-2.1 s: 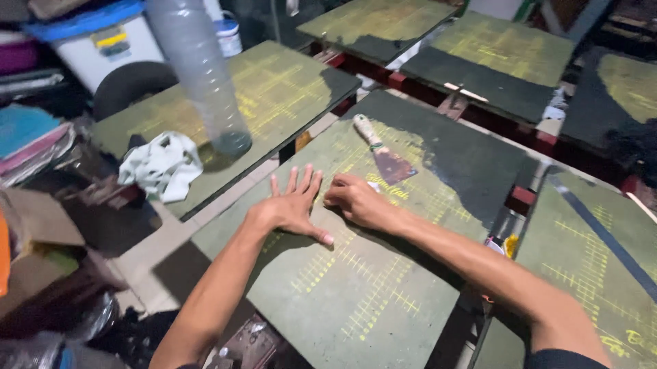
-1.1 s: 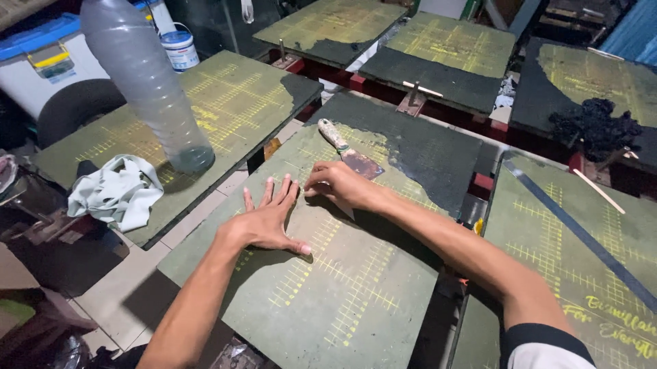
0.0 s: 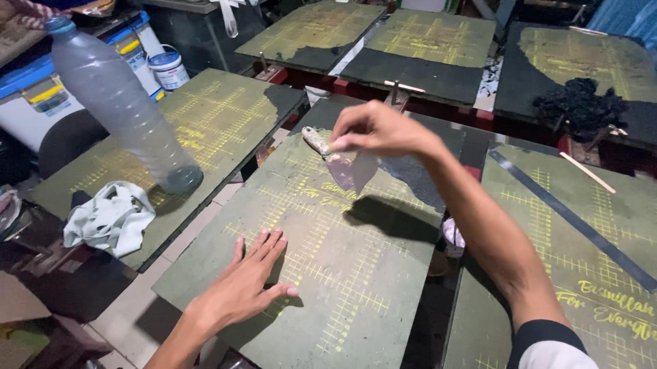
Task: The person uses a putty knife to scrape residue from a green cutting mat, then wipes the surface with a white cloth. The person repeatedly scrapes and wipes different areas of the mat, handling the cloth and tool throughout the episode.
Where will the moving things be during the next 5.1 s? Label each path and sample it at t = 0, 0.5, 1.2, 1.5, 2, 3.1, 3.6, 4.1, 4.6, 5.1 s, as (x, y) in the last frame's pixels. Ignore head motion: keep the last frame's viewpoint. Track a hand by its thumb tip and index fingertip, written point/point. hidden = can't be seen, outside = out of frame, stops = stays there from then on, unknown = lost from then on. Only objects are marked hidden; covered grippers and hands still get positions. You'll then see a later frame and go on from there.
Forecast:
small white cloth: (357, 169) (411, 133) (441, 118) (442, 124) (418, 128) (411, 145) (408, 147) (450, 161) (459, 181) (438, 168)
left hand: (297, 287)/(285, 236) (289, 302)/(295, 263) (362, 255)/(360, 248) (414, 189)/(411, 163) (412, 151)/(401, 128) (411, 196)/(409, 187) (409, 193)/(404, 189) (396, 152)/(397, 156) (389, 152)/(400, 141) (400, 150)/(400, 134)
right hand: (334, 149)/(333, 149) (392, 94)/(381, 95) (422, 89)/(421, 95) (424, 96)/(426, 101) (413, 132)/(415, 124) (407, 144)/(407, 142) (405, 148)/(406, 145) (422, 134)/(417, 133) (403, 186)/(405, 181) (418, 156)/(416, 161)

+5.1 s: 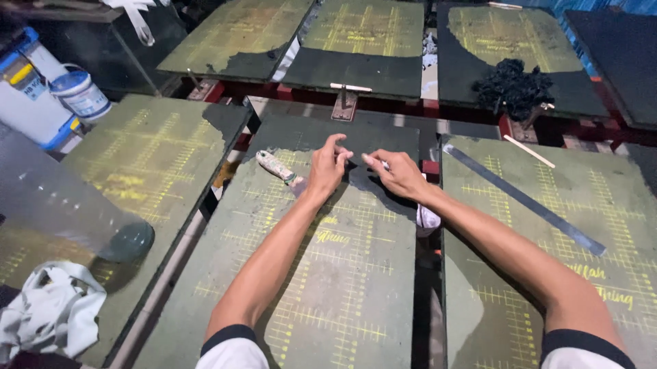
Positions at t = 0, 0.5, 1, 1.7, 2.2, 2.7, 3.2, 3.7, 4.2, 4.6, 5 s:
small white cloth: (388, 166) (366, 163) (397, 162) (394, 169) (395, 169) (353, 164) (366, 153) (353, 156) (349, 154) (350, 158) (361, 166)
left hand: (348, 152)/(345, 136) (335, 165)/(344, 137) (331, 144)/(329, 129) (339, 148)/(339, 148) (329, 145)/(326, 158) (336, 158)/(343, 149) (342, 155)/(341, 157) (345, 155)/(343, 165) (347, 158)/(350, 163) (340, 167)/(345, 157) (343, 164)/(345, 148)
right hand: (366, 158)/(365, 163) (359, 151)/(350, 145) (355, 155)/(345, 144) (346, 182)/(352, 181) (347, 155)/(344, 153) (354, 167)/(352, 162) (362, 164)/(364, 156) (341, 175)/(339, 155) (353, 154)/(355, 156) (357, 149)/(363, 151) (367, 136)/(367, 132)

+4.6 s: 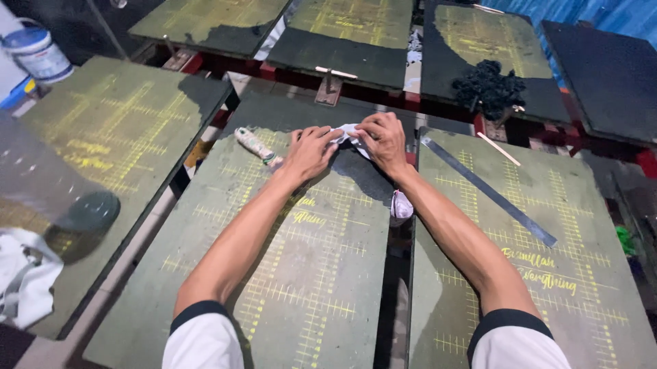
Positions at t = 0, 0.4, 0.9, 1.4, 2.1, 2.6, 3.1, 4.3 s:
small white cloth: (348, 136) (361, 143) (385, 167) (337, 141) (231, 200) stops
left hand: (336, 146)/(341, 136) (339, 143)/(343, 127) (366, 167)/(374, 140) (318, 139)/(334, 128) (233, 183)/(235, 178) (278, 186)/(275, 172) (355, 145)/(346, 124) (340, 143)/(328, 139)
right hand: (356, 129)/(360, 131) (367, 116)/(367, 112) (385, 101)/(382, 130) (374, 119)/(373, 115) (360, 137)/(360, 134) (360, 132)/(372, 144) (367, 138)/(365, 133) (363, 142)/(368, 140)

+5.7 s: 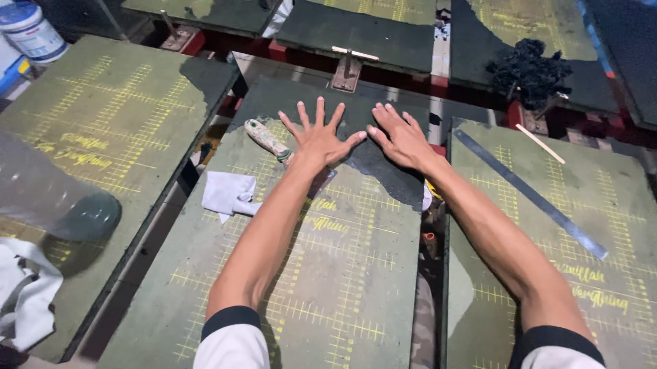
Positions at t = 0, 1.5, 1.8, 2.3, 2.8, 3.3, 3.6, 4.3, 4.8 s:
putty knife with a pale handle: (284, 155) (284, 155) (284, 155) (284, 155) (284, 158) (254, 180) stops
left hand: (361, 134)/(341, 108) (356, 130)/(342, 97) (358, 132)/(351, 101) (358, 136)/(348, 111) (292, 153)/(290, 162) (317, 175)/(319, 164) (364, 239)/(386, 171) (379, 232)/(369, 186) (255, 191)/(247, 162)
right hand: (371, 130)/(374, 113) (355, 146)/(358, 112) (359, 150)/(357, 117) (361, 148)/(358, 113) (368, 127)/(370, 124) (397, 96)/(395, 111) (401, 80)/(403, 93) (395, 64)/(394, 87) (331, 130)/(331, 133)

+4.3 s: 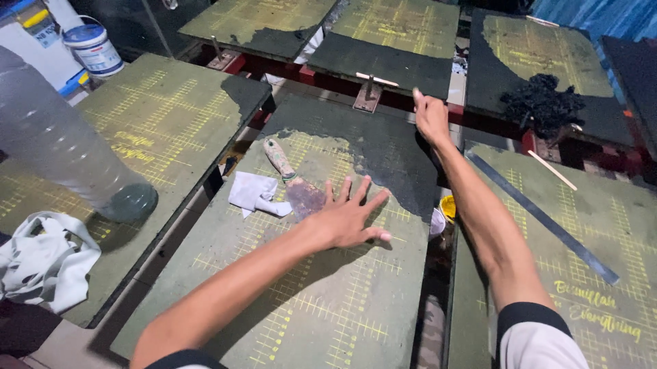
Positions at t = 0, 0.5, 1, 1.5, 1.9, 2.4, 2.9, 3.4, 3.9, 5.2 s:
small white cloth: (258, 195) (258, 195) (269, 191) (334, 146) (342, 171) (331, 181) (337, 184) (328, 175) (339, 191) (340, 184)
left hand: (392, 234)/(385, 194) (281, 191)/(276, 165) (257, 186)/(265, 172) (334, 142)/(338, 132) (341, 172)/(356, 164) (349, 188)/(345, 188) (337, 182)/(345, 176) (330, 167)/(335, 161) (342, 177)/(351, 165) (345, 185)/(345, 171)
right hand: (416, 91)/(413, 111) (354, 142)/(354, 145) (366, 143)/(363, 137) (380, 110)/(386, 134) (390, 126)/(391, 117) (346, 166)/(353, 170) (345, 160)/(342, 158) (359, 151)/(357, 144) (364, 149)/(360, 144) (371, 134)/(370, 132)

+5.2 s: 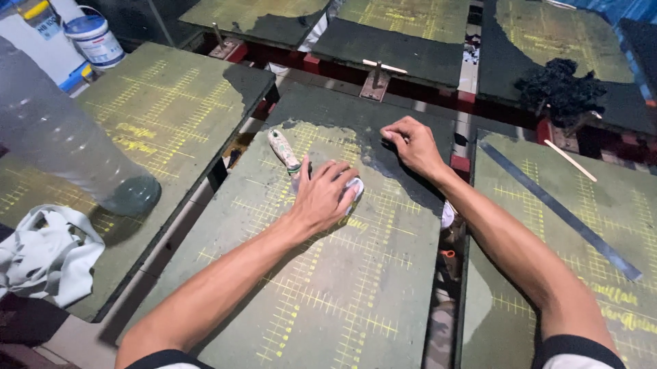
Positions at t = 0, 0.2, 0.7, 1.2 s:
small white cloth: (353, 190) (353, 188) (352, 189) (338, 186)
right hand: (383, 133)/(382, 131) (379, 140)/(388, 134) (386, 110)/(386, 118) (374, 133)/(379, 132)

